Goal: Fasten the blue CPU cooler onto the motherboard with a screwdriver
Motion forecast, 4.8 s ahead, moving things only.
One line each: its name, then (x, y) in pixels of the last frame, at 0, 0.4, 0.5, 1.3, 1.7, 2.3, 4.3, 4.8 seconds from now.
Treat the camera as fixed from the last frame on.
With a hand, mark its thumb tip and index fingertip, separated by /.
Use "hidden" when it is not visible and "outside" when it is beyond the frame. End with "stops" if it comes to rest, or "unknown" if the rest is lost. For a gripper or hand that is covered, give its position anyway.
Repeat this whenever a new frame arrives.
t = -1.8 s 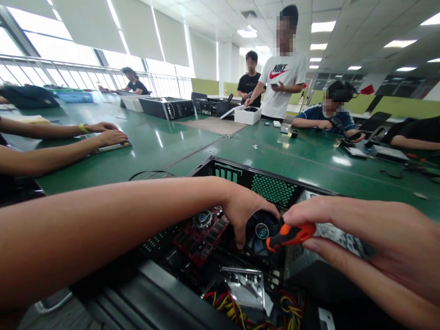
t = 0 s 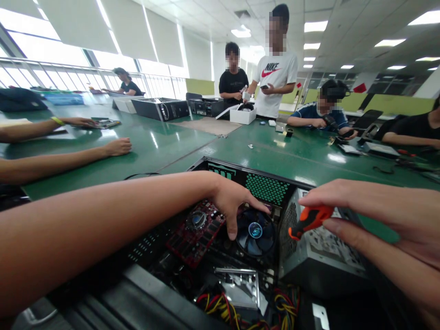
orange and black screwdriver: hidden (303, 219) (304, 219) (302, 224) (307, 236) (282, 245) hidden (303, 222)

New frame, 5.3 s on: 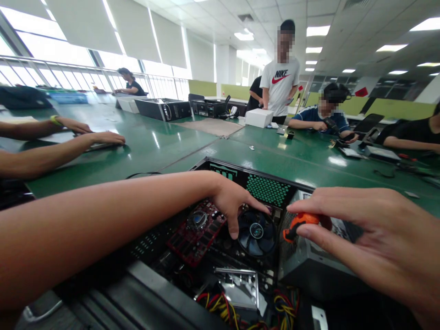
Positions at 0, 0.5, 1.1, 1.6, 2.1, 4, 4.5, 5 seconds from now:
orange and black screwdriver: (298, 226) (288, 233) (273, 245) (275, 243) (277, 246) hidden (299, 220) (293, 224)
left hand: (230, 246)/(269, 214) (230, 246)/(269, 213) (228, 246)/(267, 213) (228, 248)/(266, 213) (228, 246)/(267, 214) (229, 254)/(271, 227) stops

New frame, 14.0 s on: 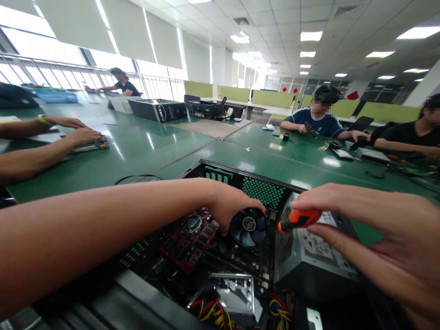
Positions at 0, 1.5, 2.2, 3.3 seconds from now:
orange and black screwdriver: hidden (272, 257) (269, 251) (304, 233)
blue CPU cooler fan: (249, 226) (251, 232) (251, 238) (248, 246)
left hand: (221, 238)/(263, 214) (223, 241)/(266, 218) (220, 264)/(266, 223) (217, 258)/(267, 237)

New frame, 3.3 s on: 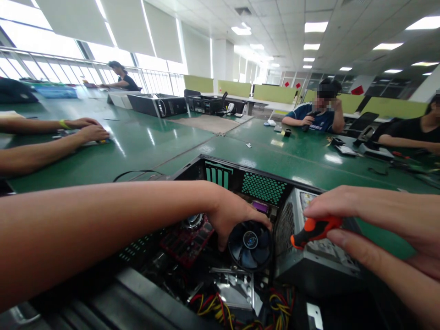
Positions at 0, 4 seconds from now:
orange and black screwdriver: (313, 230) (270, 262)
right hand: (336, 260)/(308, 225) outside/(281, 270)

